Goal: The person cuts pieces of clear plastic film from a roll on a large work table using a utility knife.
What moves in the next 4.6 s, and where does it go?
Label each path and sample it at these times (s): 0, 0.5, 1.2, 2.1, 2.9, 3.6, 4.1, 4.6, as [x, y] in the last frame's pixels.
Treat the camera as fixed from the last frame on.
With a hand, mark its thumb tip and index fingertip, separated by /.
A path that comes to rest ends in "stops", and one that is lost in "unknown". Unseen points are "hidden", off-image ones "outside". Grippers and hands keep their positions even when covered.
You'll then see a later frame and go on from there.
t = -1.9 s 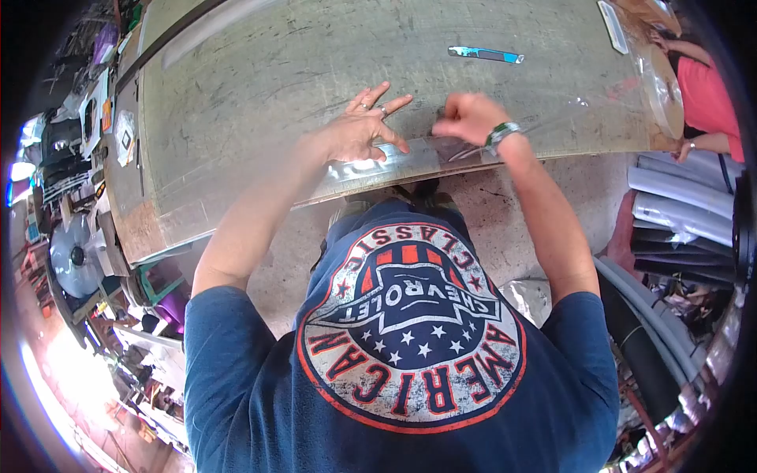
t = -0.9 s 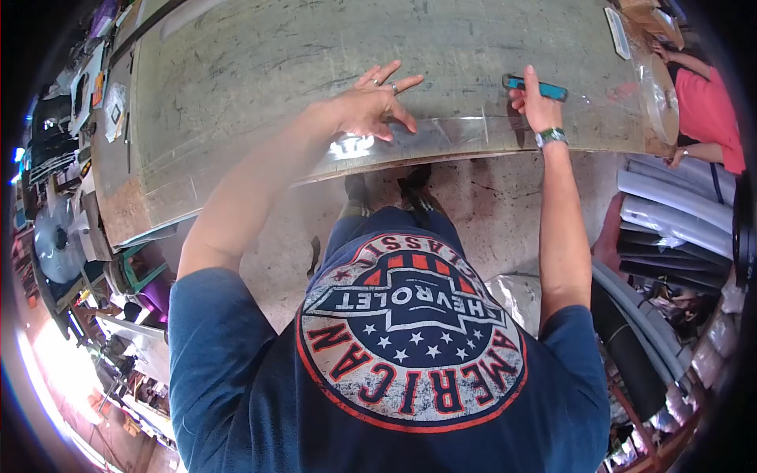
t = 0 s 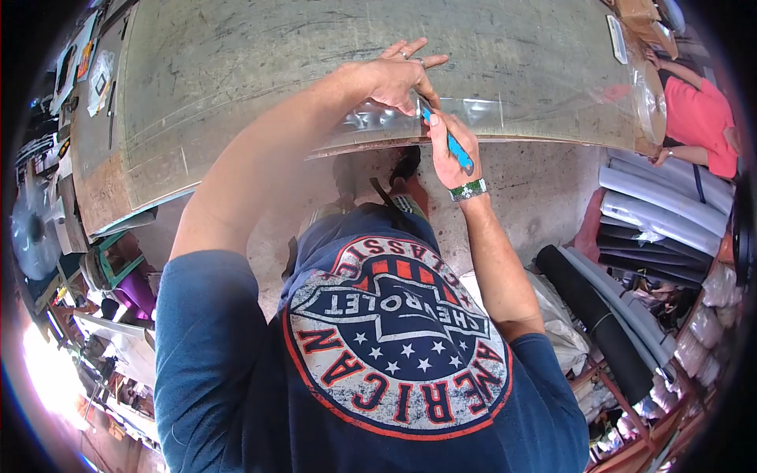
blue utility knife: [447, 137] [446, 139] [501, 130] [469, 100] stops
clear plastic film strip: [325, 127] [328, 128] [330, 128] [247, 125] [260, 29] outside outside outside
right hand: [435, 119]/[431, 114] [434, 117]/[431, 114] [474, 125]/[490, 97] [454, 109]/[460, 69] outside outside outside outside

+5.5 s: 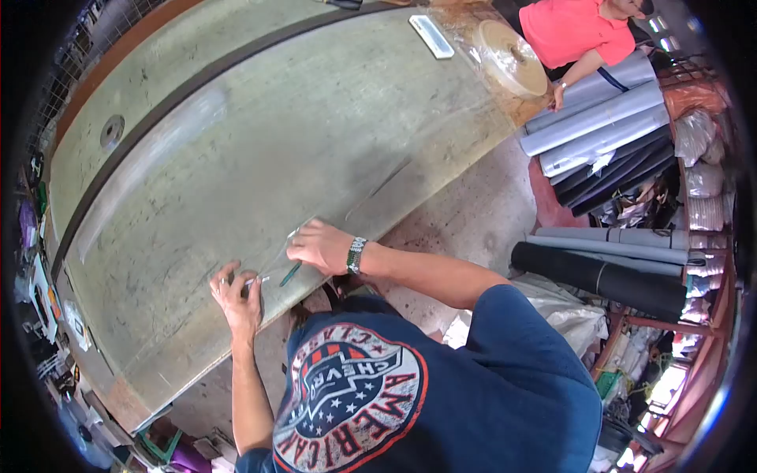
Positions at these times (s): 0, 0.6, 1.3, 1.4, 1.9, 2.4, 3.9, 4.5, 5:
blue utility knife: [292, 271] [266, 176] stops
clear plastic film strip: [274, 271] [253, 284] [165, 366] [169, 370] [168, 378] [167, 379] [206, 342] stops
left hand: [257, 283]/[252, 277] [206, 353]/[191, 345] [143, 386]/[133, 383] [144, 387]/[139, 387] [142, 399]/[140, 401] stops
right hand: [304, 263]/[297, 258] [217, 253]/[213, 229] [204, 342]/[207, 336] [210, 341]/[213, 336] [212, 343]/[218, 341] [213, 342]/[218, 340] [279, 283]/[286, 275] [284, 279]/[289, 270] [282, 278]/[289, 263]

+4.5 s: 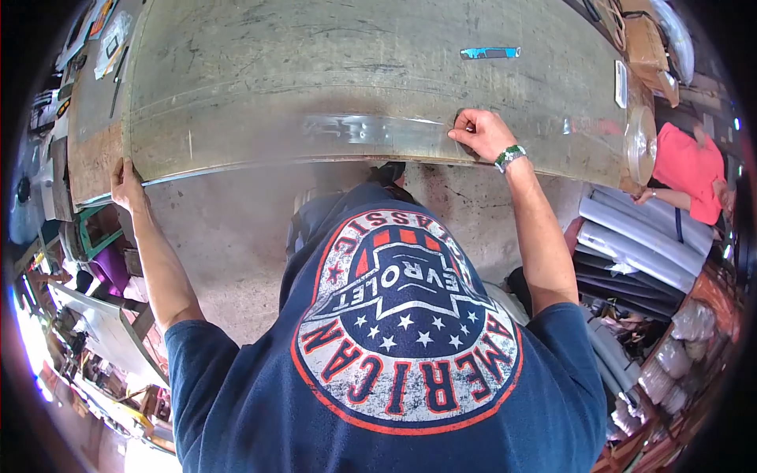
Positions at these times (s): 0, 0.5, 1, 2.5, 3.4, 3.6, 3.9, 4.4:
blue utility knife: [490, 53] [490, 53] [490, 53] [533, 75] [453, 174] [453, 167] [453, 166] [449, 178]
clear plastic film strip: [290, 132] [293, 128] [307, 125] [338, 136] [326, 140] [324, 140] [325, 140] [334, 141]
left hand: [127, 158]/[122, 158] [127, 158]/[122, 159] [422, 134]/[446, 125] [412, 134]/[440, 129] stops
right hand: [452, 135]/[461, 132] [454, 132]/[468, 127] [453, 133]/[470, 126] [511, 68]/[516, 64] [448, 159]/[444, 149] [448, 151]/[444, 142] [448, 149]/[444, 139] [441, 161]/[441, 156]

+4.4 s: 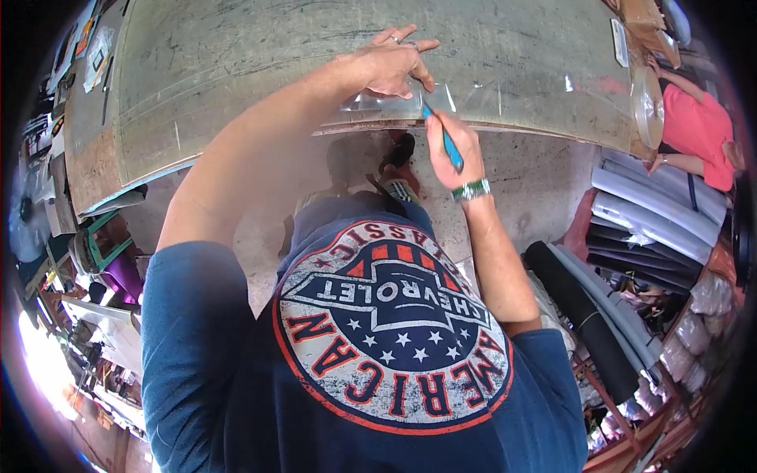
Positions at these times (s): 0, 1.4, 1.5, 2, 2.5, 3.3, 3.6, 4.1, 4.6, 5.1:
blue utility knife: [445, 138] [473, 74] [473, 74] [473, 74] [473, 74] [473, 74] [473, 74] [468, 73] [490, 58] outside
clear plastic film strip: [319, 112] [254, 74] [246, 60] outside hidden outside outside stops
clear plastic film strip: hidden hidden hidden hidden hidden hidden hidden [593, 61] [470, 65] [437, 108]
left hand: [399, 95]/[431, 85] [358, 68]/[353, 62] [356, 58]/[349, 49] [201, 61]/[202, 60] outside outside outside [431, 83]/[435, 56] [423, 78]/[422, 69] [378, 138]/[370, 131]
right hand: [432, 118]/[432, 114] [396, 56]/[399, 46] [369, 56]/[371, 59] outside outside outside outside [506, 75]/[505, 51] [495, 62]/[497, 55] [419, 36]/[416, 16]

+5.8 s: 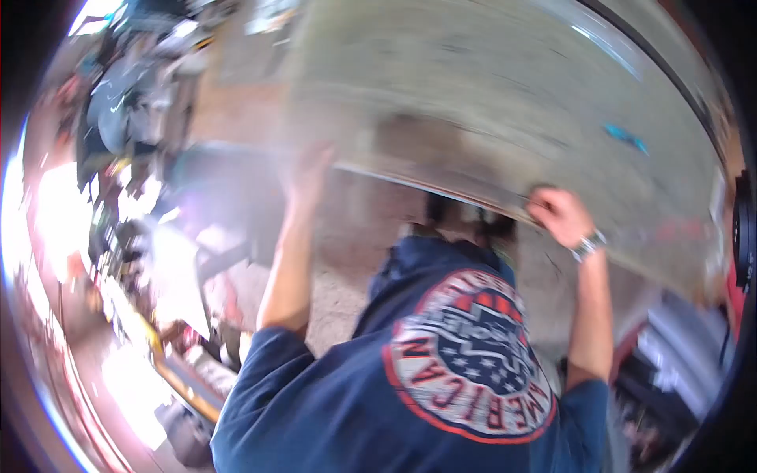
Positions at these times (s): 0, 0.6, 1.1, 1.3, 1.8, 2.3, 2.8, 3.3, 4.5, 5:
blue utility knife: [626, 138] [626, 138] [626, 138] [626, 138] [626, 138] [626, 138] [626, 138] [626, 138] [629, 145] [666, 244]
clear plastic film strip: [432, 180] [375, 150] [380, 146] [389, 157] [491, 176] [516, 185] [521, 185] [508, 185] [530, 198] [498, 188]
left hand: [328, 152]/[321, 145] [280, 123]/[273, 124] [282, 124]/[275, 122] [277, 128]/[268, 125] [277, 121]/[272, 120] [272, 119]/[269, 119] [267, 118]/[257, 120] [574, 220]/[598, 224] [565, 214]/[589, 217] [563, 213]/[587, 218]
right hand: [532, 207]/[534, 209] [511, 190]/[513, 193] [512, 192]/[514, 195] [527, 194]/[532, 199] [596, 224]/[598, 226] [600, 226]/[609, 226] [600, 227]/[610, 226] [600, 227]/[608, 223] [633, 155]/[641, 154] [672, 227]/[650, 232]

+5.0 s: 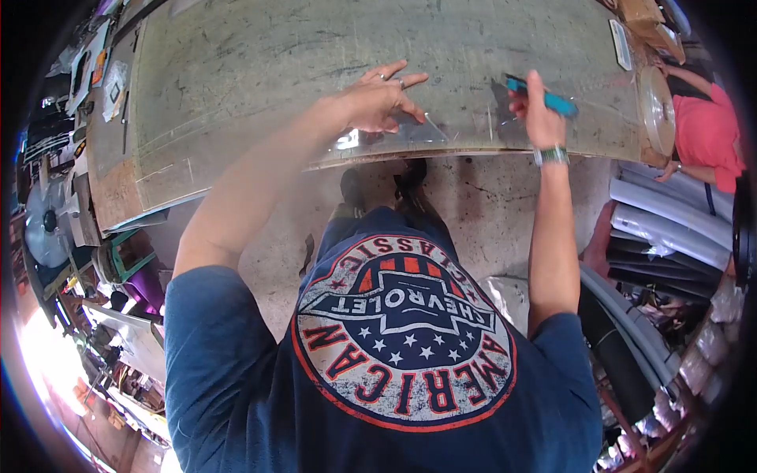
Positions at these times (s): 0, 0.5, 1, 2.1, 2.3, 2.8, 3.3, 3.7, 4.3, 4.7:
blue utility knife: [541, 96] [437, 157] [433, 155] [493, 153] [448, 112] [452, 101] stops
clear plastic film strip: [307, 144] [317, 148] hidden [317, 146] [274, 154] [261, 153] [249, 131] [289, 13] outside outside
right hand: [533, 72]/[513, 94] [425, 139]/[423, 133] [423, 135]/[420, 129] [465, 146]/[479, 127] [439, 131]/[449, 92] [445, 113]/[445, 96] [350, 69]/[353, 72] outside outside outside

